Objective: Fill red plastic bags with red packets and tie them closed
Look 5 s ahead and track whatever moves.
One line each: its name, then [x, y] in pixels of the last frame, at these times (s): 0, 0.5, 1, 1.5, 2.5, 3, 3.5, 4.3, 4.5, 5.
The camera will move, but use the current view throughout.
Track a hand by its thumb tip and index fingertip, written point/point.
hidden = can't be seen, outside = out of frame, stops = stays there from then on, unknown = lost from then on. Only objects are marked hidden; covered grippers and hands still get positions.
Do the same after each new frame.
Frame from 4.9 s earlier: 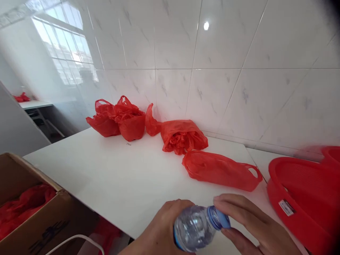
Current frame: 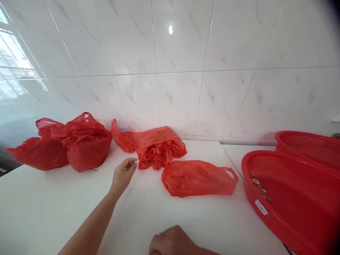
red plastic bag: [198, 178] [197, 176] [191, 180] [196, 197] [201, 203] [203, 205] [205, 206] [196, 192] stops
red plastic colander basket: [295, 198] [295, 198] [295, 198] [295, 198] [295, 198] [295, 198] [295, 198] [295, 198] outside outside
red snack packet with black lettering: [263, 191] [263, 191] [263, 191] [263, 191] hidden hidden [277, 171] [193, 188] stops
left hand: [137, 163]/[137, 160] [174, 188]/[168, 181] [170, 185]/[163, 174] [172, 188]/[169, 176] [162, 180]/[164, 176] [165, 181]/[165, 176] [166, 183]/[165, 176] [161, 184]/[159, 174] stops

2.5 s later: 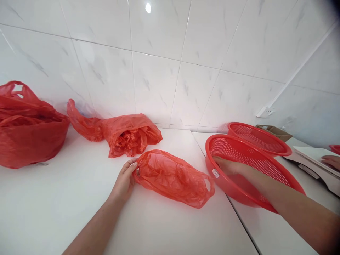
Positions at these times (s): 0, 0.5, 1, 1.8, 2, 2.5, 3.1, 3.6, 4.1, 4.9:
red plastic bag: [173, 178] [175, 179] [176, 180] [170, 170] [169, 170] [170, 171] [172, 173] [169, 174] stops
red plastic colander basket: [252, 172] [252, 172] [252, 172] [252, 172] [259, 178] [268, 183] [247, 175] stops
red snack packet with black lettering: hidden hidden [226, 146] [167, 168] [167, 168] [167, 168] [167, 168] [171, 168] [184, 159] [181, 164]

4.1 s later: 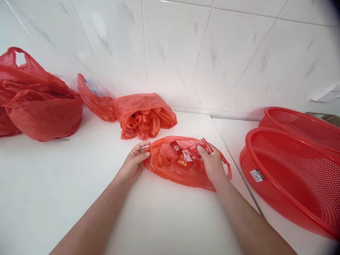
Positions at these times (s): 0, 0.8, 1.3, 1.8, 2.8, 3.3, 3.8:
red plastic bag: [183, 166] [183, 164] [185, 162] [186, 156] stops
red snack packet with black lettering: [201, 148] [197, 153] [197, 153] [187, 153] [179, 151] stops
left hand: [150, 153]/[150, 143] [150, 152]/[151, 144] [154, 151]/[152, 144] [175, 155]/[174, 145] [179, 156]/[176, 144] stops
right hand: [198, 146]/[196, 147] [193, 158]/[190, 155] [198, 156]/[191, 147] [195, 161]/[183, 150] [189, 160]/[189, 147] [187, 161]/[187, 147] [188, 161]/[185, 148]

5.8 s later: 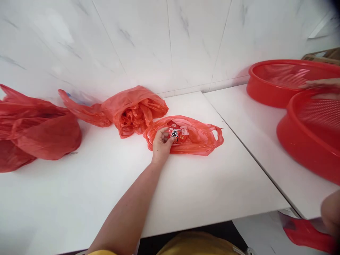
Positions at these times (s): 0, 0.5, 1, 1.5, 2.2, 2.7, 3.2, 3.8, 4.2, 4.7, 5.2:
red snack packet with black lettering: [175, 134] [174, 133] [167, 132] [165, 127] [166, 129] [164, 131] [160, 127] [165, 137] [171, 142] stops
small red packet with gold lettering: hidden hidden hidden hidden hidden hidden [180, 136] [188, 132] [187, 134] [190, 134] [190, 139]
left hand: [175, 138]/[170, 129] [175, 138]/[170, 129] [173, 137]/[169, 129] [175, 137]/[169, 129] [174, 137]/[169, 130] [177, 138]/[176, 137] [170, 136]/[167, 129] [170, 140]/[169, 131] [172, 142]/[174, 138] [174, 140]/[180, 134] [176, 134]/[177, 133]

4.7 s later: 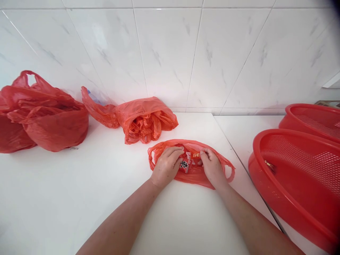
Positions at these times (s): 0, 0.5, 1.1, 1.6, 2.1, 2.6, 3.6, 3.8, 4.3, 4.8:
small white and red packet: [188, 156] [188, 156] [190, 158] [189, 158] [189, 159] [193, 156] [196, 156] [197, 156] [196, 156] [190, 155]
left hand: [180, 158]/[187, 153] [181, 151]/[182, 150] [180, 152]/[178, 153] [180, 151]/[181, 150] [177, 150]/[181, 146] [176, 150]/[181, 146] [177, 149]/[182, 146] [176, 149]/[182, 146] [178, 150]/[183, 146] [191, 158]/[193, 149]
right hand: [202, 152]/[199, 155] [201, 156]/[195, 158] [197, 156]/[196, 155] [199, 153]/[197, 155] [190, 161]/[185, 159] [199, 152]/[194, 155] [202, 150]/[199, 160] [202, 150]/[198, 158] [202, 150]/[197, 155] [197, 154]/[197, 165]

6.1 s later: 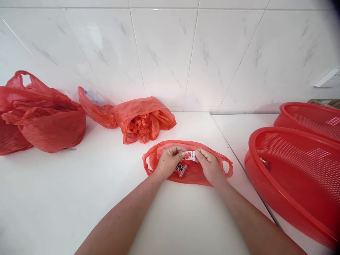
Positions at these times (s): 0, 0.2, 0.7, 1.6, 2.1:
left hand: [187, 153]/[186, 152] [186, 152]/[185, 152] [185, 152]/[183, 152] [157, 153]/[159, 148] [155, 161]/[151, 148]
right hand: [197, 152]/[198, 161] [195, 154]/[195, 160] [192, 156]/[194, 162] [182, 166]/[185, 160] [183, 170]/[179, 161]

